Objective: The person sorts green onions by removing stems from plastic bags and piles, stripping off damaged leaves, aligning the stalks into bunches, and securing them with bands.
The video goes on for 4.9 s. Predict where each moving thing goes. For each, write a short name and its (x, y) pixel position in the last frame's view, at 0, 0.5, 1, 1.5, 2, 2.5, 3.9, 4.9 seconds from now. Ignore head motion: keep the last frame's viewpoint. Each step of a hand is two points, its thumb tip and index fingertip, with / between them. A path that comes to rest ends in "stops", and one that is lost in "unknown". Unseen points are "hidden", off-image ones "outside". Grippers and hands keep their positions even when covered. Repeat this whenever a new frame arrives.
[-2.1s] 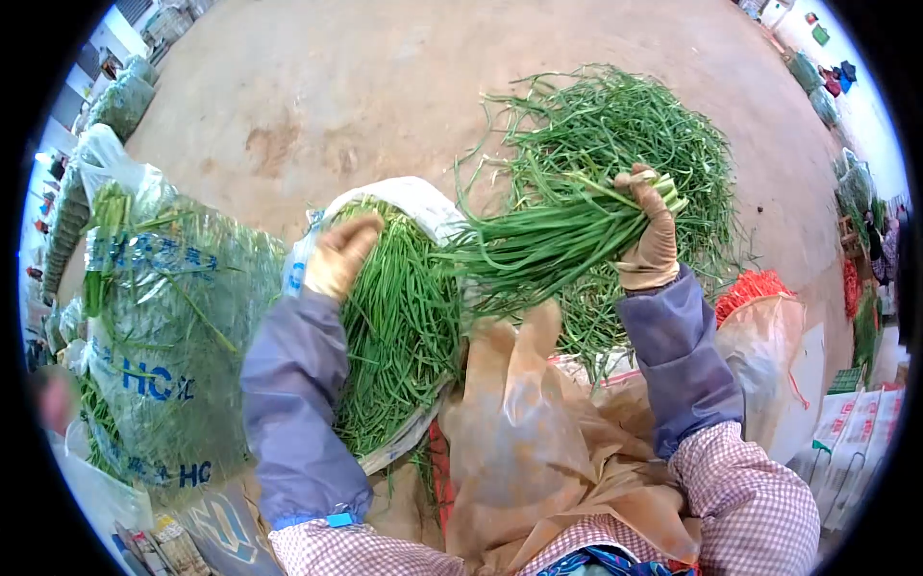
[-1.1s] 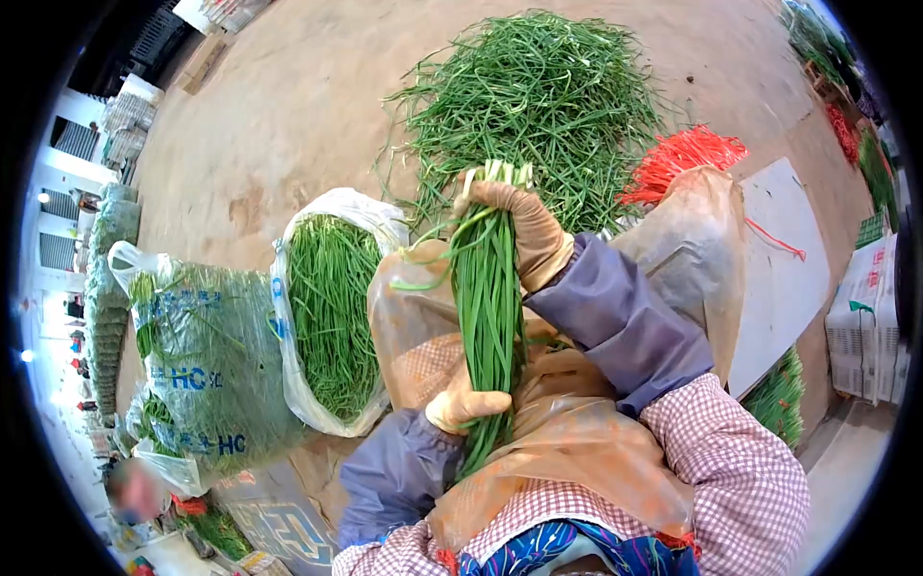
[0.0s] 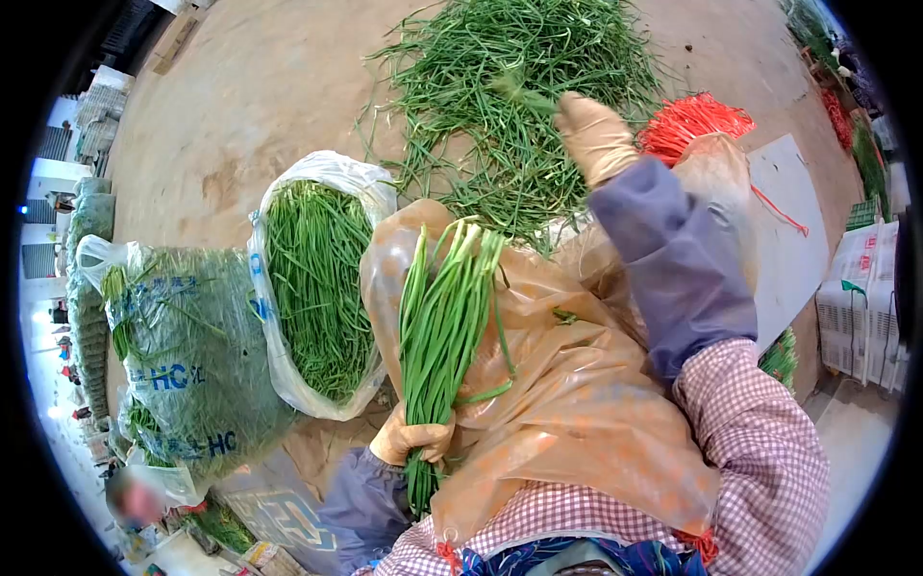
bunch of green onions: (438, 346) (435, 337) (438, 334) (441, 340) (457, 341) (468, 344) (461, 349) (484, 338)
left hand: (442, 433)/(462, 390) (434, 430)/(467, 386) (444, 430)/(472, 385) (451, 433)/(475, 388) (467, 432)/(479, 391) (469, 431)/(475, 411) (437, 417)/(412, 343) (441, 422)/(412, 355)
right hand: (550, 129)/(553, 120) (503, 215)/(490, 204) (495, 208)/(486, 198) (504, 201)/(497, 202) (535, 123)/(533, 139) (544, 127)/(543, 121) (485, 323)/(462, 293) (584, 251)/(572, 224)

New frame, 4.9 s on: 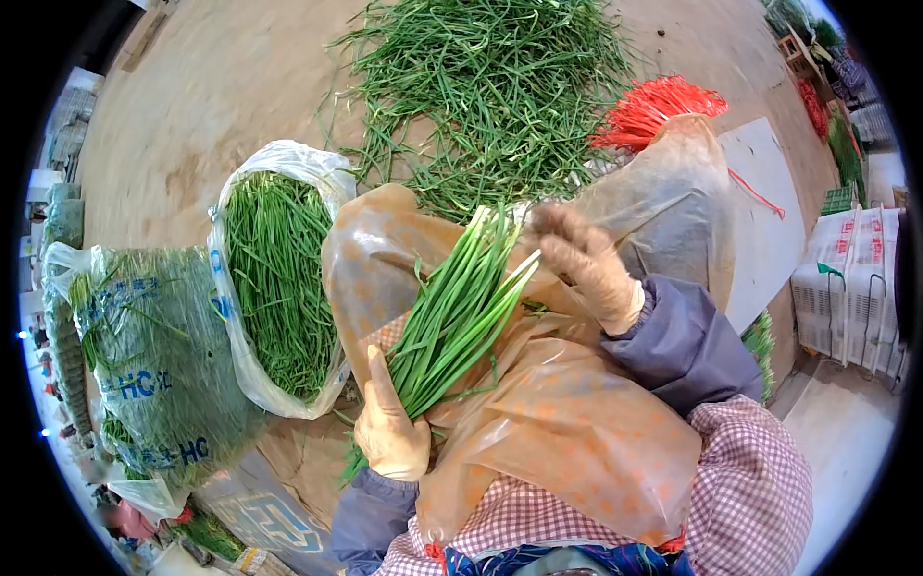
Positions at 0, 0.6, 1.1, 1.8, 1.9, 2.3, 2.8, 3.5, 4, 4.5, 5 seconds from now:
bunch of green onions: (444, 328) (443, 330) (439, 328) (438, 356) (440, 355) (459, 325) (485, 330) (453, 349) (452, 370) (475, 340) (471, 336)
left hand: (405, 418)/(368, 349) (403, 419)/(367, 351) (411, 420)/(377, 355) (364, 344)/(359, 294) (399, 315)/(412, 277) (353, 296)/(350, 286) (470, 319)/(479, 279) (447, 304)/(430, 309) (338, 118)/(316, 93) (512, 352)/(510, 268) (510, 344)/(510, 296)
right hand: (548, 231)/(535, 204) (632, 81)/(640, 71) (490, 218)/(446, 220) (467, 219)/(454, 209) (472, 216)/(461, 209) (522, 162)/(508, 167) (509, 182)/(503, 173) (494, 202)/(487, 213) (471, 264)/(458, 253) (482, 241)/(471, 223) (545, 180)/(524, 151)

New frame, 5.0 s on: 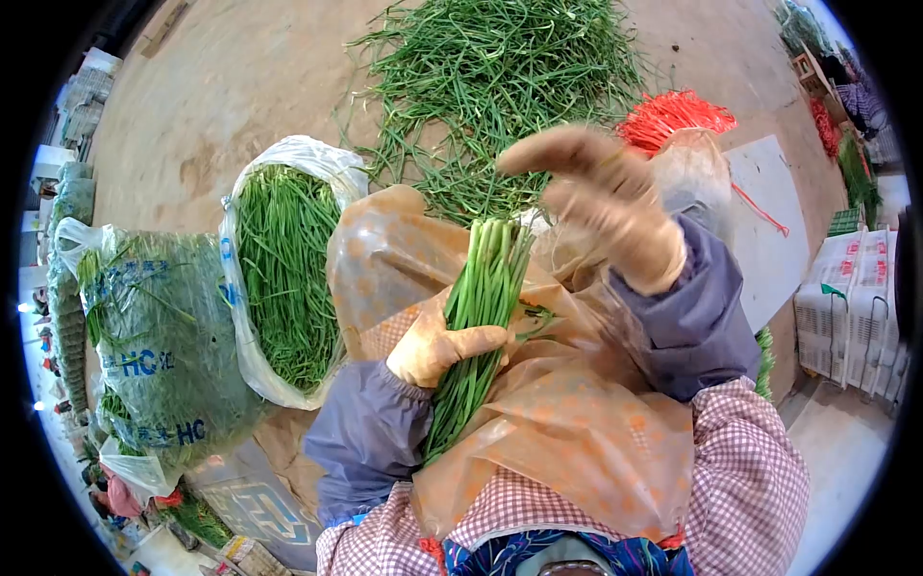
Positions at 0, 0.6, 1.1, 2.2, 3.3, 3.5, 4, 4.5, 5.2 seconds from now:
bunch of green onions: (470, 331) (475, 337) (468, 325) (458, 333) (591, 176) (528, 196) (454, 203) (482, 207) (801, 273)
left hand: (507, 340)/(509, 296) (487, 327)/(508, 309) (452, 319)/(497, 298) (461, 334)/(493, 290) (569, 213)/(536, 105) (552, 188)/(511, 112) (483, 163)/(441, 122) (522, 159)/(483, 111) (639, 199)/(617, 162)
right hand: (544, 184)/(526, 157) (480, 237)/(478, 213) (494, 239)/(494, 222) (455, 254)/(420, 229) (610, 78)/(606, 73) (566, 122)/(570, 110) (655, 109)/(639, 52) (490, 297)/(493, 156) (792, 249)/(794, 222)

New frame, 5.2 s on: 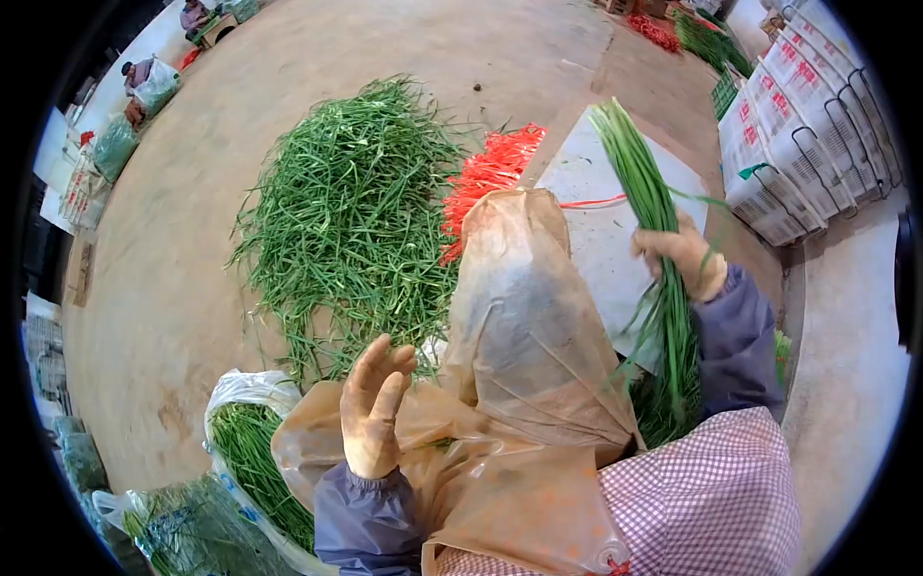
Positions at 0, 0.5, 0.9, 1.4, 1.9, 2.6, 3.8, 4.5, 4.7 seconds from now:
bunch of green onions: (663, 252) (625, 247) (615, 279) hidden hidden hidden hidden hidden hidden
bunch of green onions: hidden hidden hidden hidden hidden (263, 442) (269, 470) (254, 461) (256, 471)
left hand: (396, 375)/(384, 338) (404, 408)/(396, 375) (340, 471)/(328, 433) (253, 460)/(244, 460) (260, 429)/(240, 434) (253, 437)/(237, 433) (246, 426)/(232, 421) (255, 452)/(258, 447) (240, 460)/(245, 450)
right hand: (632, 245)/(628, 205) (610, 233)/(629, 186) (588, 204)/(599, 167) (292, 341)/(282, 317) (293, 437)/(292, 430) (255, 422)/(256, 403) (263, 457)/(262, 441) (241, 447)/(237, 429) (242, 449)/(240, 436)

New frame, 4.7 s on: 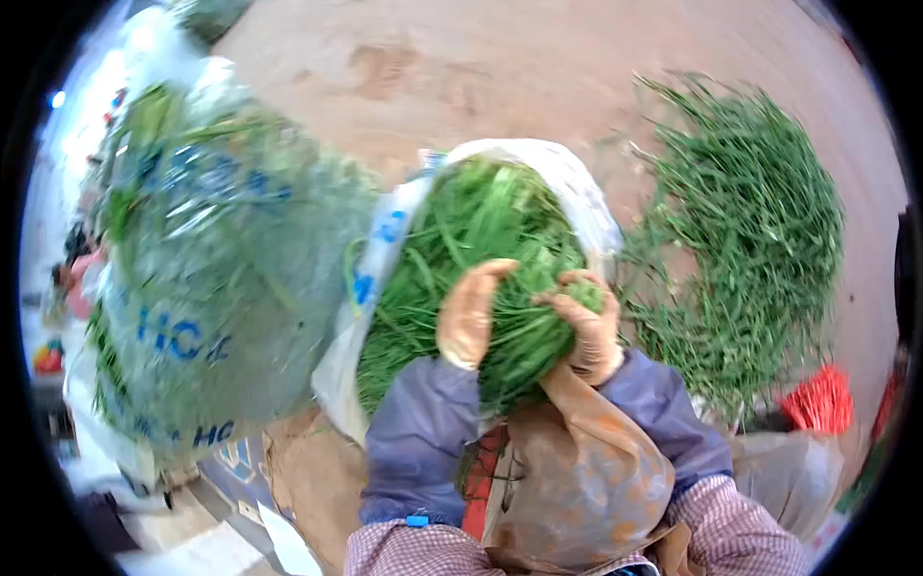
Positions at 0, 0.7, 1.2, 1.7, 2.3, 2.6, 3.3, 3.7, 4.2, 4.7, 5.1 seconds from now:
bunch of green onions: (522, 338) outside outside outside (667, 532) (614, 513) (758, 469) (738, 538) (603, 559) (599, 557) (588, 546)

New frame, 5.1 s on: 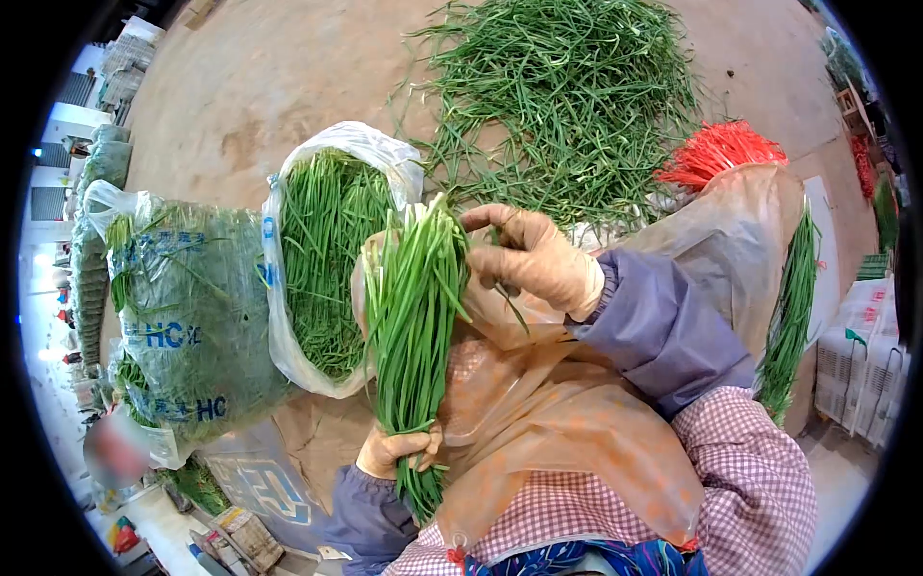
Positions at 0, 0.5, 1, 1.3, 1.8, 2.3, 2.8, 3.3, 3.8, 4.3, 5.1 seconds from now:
bunch of green onions: (414, 343) (421, 343) (426, 345) (430, 335) (432, 340) (436, 350) (455, 348) (461, 339) (488, 351) (529, 380) (521, 352)
left hand: (423, 441)/(435, 397) (427, 441)/(443, 399) (433, 439)/(445, 407) (448, 433)/(453, 410) (455, 434)/(457, 407) (461, 433)/(461, 401) (462, 429)/(453, 396) (459, 429)/(446, 393) (472, 443)/(440, 378) (523, 385)/(488, 268) (519, 346)/(529, 316)
right hand: (473, 255)/(462, 229) (558, 132)/(538, 135) (521, 170)/(524, 160) (482, 289)/(494, 270) (540, 285)/(536, 270) (457, 277)/(420, 268) (437, 254)/(438, 204) (554, 116)/(556, 99) (538, 217)/(493, 223) (570, 256)/(523, 258) (555, 325)/(554, 321)

